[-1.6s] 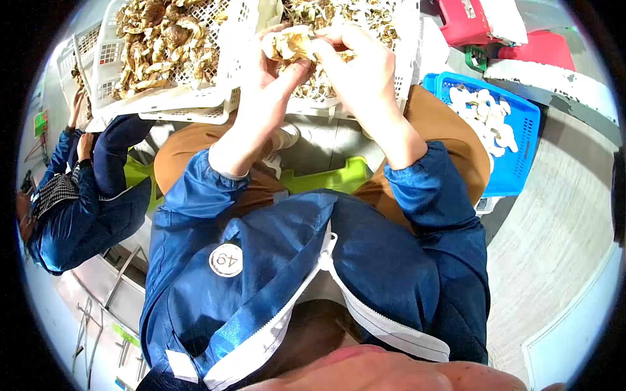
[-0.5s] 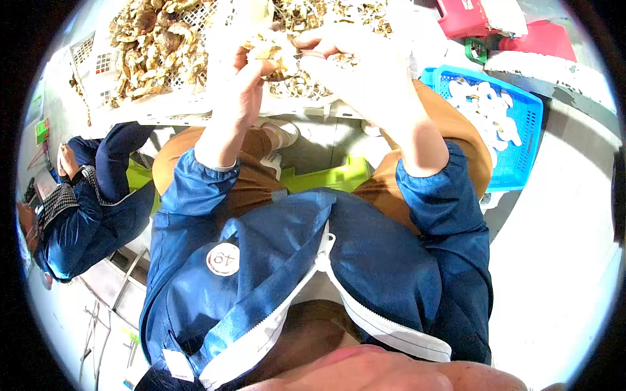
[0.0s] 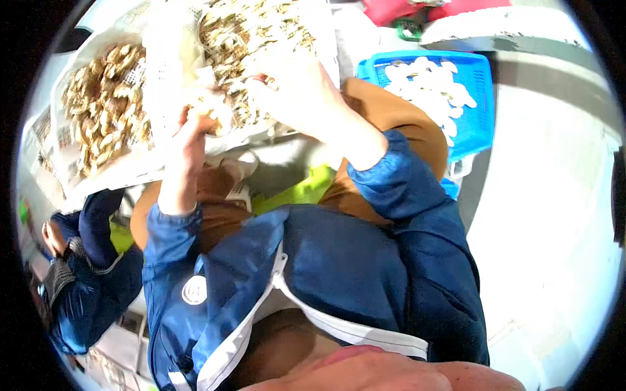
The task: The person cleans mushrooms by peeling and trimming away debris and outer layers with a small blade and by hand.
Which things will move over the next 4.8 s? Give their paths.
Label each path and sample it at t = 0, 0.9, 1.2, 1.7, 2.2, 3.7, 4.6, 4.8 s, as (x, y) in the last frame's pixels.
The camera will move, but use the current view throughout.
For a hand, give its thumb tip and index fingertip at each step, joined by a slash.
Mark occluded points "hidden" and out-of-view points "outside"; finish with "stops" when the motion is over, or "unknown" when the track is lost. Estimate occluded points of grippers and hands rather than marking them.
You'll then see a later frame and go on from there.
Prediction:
pale, mostly peeled mushroom: (210, 110) (239, 77) (243, 57) (237, 63) (225, 95) (222, 97) (230, 94) (236, 93)
small green container of blades: (409, 29) (409, 29) (416, 38) (423, 20) outside outside outside outside
left hand: (202, 120)/(208, 91) (235, 82)/(238, 68) (239, 63)/(244, 50) (235, 72)/(240, 53) (224, 108)/(230, 76) (220, 107)/(225, 78) (228, 101)/(233, 73) (234, 102)/(238, 75)
right hand: (254, 82)/(264, 81) (393, 29)/(397, 31) (396, 36)/(401, 37) (424, 37)/(430, 39) outside outside outside outside

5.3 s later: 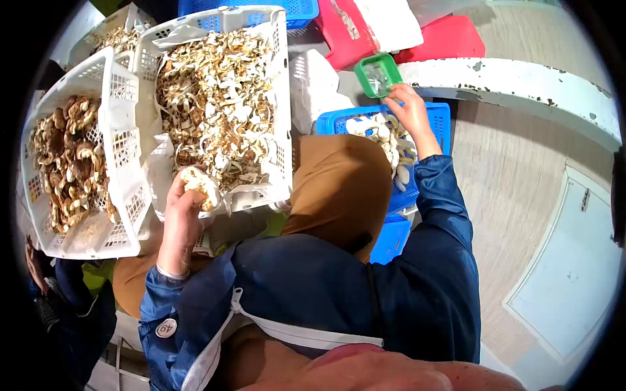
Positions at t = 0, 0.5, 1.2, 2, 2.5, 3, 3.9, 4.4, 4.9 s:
pale, mostly peeled mushroom: (201, 188) (183, 149) (176, 151) (143, 264) (144, 242) (145, 217) (146, 201) (142, 206) (150, 208)
small metal blade: hidden hidden hidden (159, 289) (144, 226) (159, 238) (159, 220) (148, 215) (155, 195)
small green container of blades: (378, 74) (378, 74) (354, 84) stops
left hand: (198, 195)/(201, 167) (185, 162)/(181, 135) (178, 161)/(170, 130) (148, 272)/(133, 245) (139, 251)/(131, 218) (133, 230)/(131, 199) (124, 213)/(128, 189) (139, 224)/(128, 200) (146, 223)/(135, 202)
right hand: (387, 100)/(391, 97) (374, 85)/(377, 84) (365, 79)/(370, 82) (172, 293)/(168, 285) (156, 229)/(156, 218) (170, 243)/(169, 233) (169, 220)/(172, 210) (157, 215)/(160, 205) (164, 200)/(162, 189)

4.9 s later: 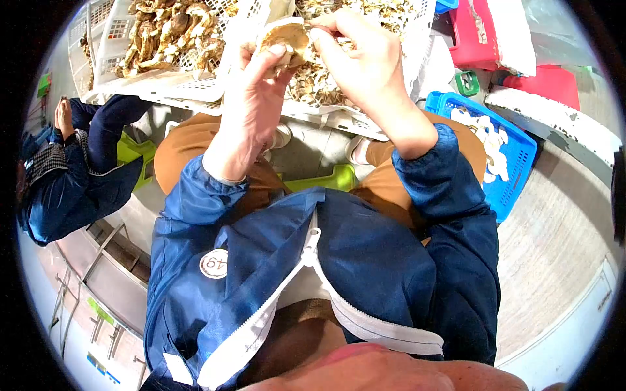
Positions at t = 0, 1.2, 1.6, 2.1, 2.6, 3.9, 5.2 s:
pale, mostly peeled mushroom: (285, 42) (282, 40) (278, 39) (282, 39) (277, 44) (275, 56) (280, 44)
small metal blade: (309, 27) (317, 30) (316, 32) (313, 35) (343, 22) hidden (307, 44)
left hand: (274, 49)/(267, 32) (276, 53)/(275, 30) (275, 48)/(267, 26) (285, 48)/(272, 26) (269, 49)/(273, 29) (252, 63)/(291, 35) (248, 48)/(288, 34)
right hand: (317, 36)/(320, 27) (327, 36)/(325, 34) (331, 35)/(333, 34) (324, 43)/(323, 33) (348, 27)/(352, 25) (354, 21)/(358, 16) (321, 53)/(327, 46)

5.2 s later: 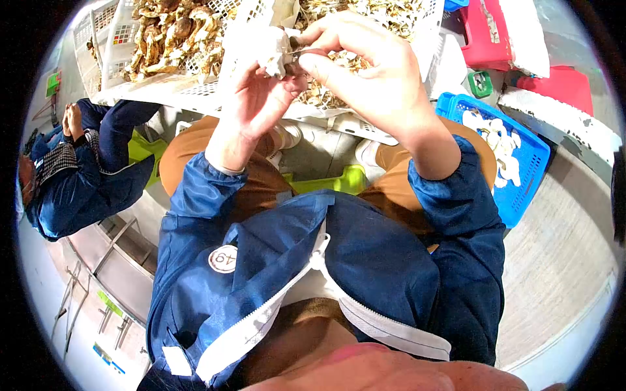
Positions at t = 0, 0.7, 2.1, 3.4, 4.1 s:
pale, mostly peeled mushroom: (275, 52) (274, 61) (386, 78) hidden hidden
small metal blade: (297, 53) hidden hidden (551, 134) (294, 15)
left hand: (243, 57)/(283, 41) (260, 59)/(312, 51) (384, 125)/(363, 56) (174, 42)/(177, 18) (274, 48)/(269, 5)
right hand: (313, 63)/(318, 54) (353, 39)/(359, 33) (422, 44)/(402, 41) (565, 145)/(561, 143) (303, 28)/(317, 19)

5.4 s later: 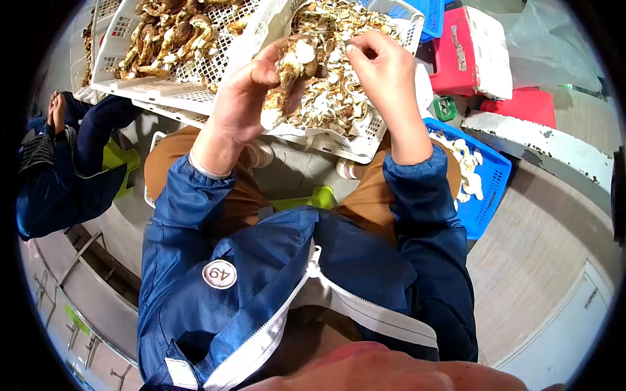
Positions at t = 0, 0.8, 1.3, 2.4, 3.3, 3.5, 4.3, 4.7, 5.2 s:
brown unpeeled mushroom: (289, 76) (302, 70) (298, 71) (295, 76) (295, 80) (290, 79) (286, 70) (292, 74) (288, 78)
small metal blade: (345, 46) (319, 52) (313, 56) (340, 40) (320, 60) (331, 55) (324, 59) (303, 72) (300, 72)
left hand: (274, 72)/(305, 43) (304, 64)/(301, 38) (300, 63)/(298, 38) (290, 74)/(308, 57) (295, 81)/(309, 52) (284, 79)/(311, 53) (290, 78)/(296, 45) (301, 94)/(291, 50) (302, 93)/(296, 54)
right hand: (348, 48)/(354, 48) (327, 60)/(330, 57) (325, 62)/(326, 60) (351, 47)/(352, 45) (337, 61)/(338, 55) (342, 58)/(346, 55) (333, 64)/(342, 61) (313, 72)/(317, 70) (305, 77)/(313, 76)

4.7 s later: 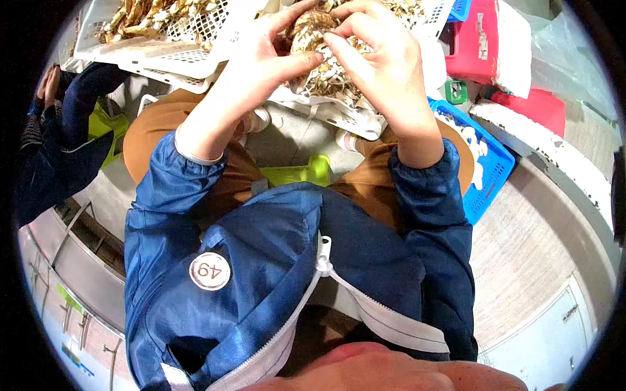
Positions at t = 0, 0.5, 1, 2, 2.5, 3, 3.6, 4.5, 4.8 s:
small metal blade: (326, 34) (320, 33) (323, 33) (330, 32) (359, 21) (349, 28) hidden hidden hidden
left hand: (319, 61)/(310, 7) (320, 59)/(314, 12) (307, 51)/(319, 10) (300, 46)/(307, 13) (284, 46)/(305, 10) (304, 43)/(316, 7) (311, 51)/(309, 10) (304, 52)/(307, 19) (302, 57)/(308, 27)
right hand: (339, 35)/(346, 34) (325, 40)/(336, 40) (360, 26)/(370, 27) (337, 36)/(338, 32) (378, 22)/(389, 26) (359, 37)/(365, 30) (329, 41)/(340, 36) (326, 46)/(334, 42) (324, 47)/(332, 47)

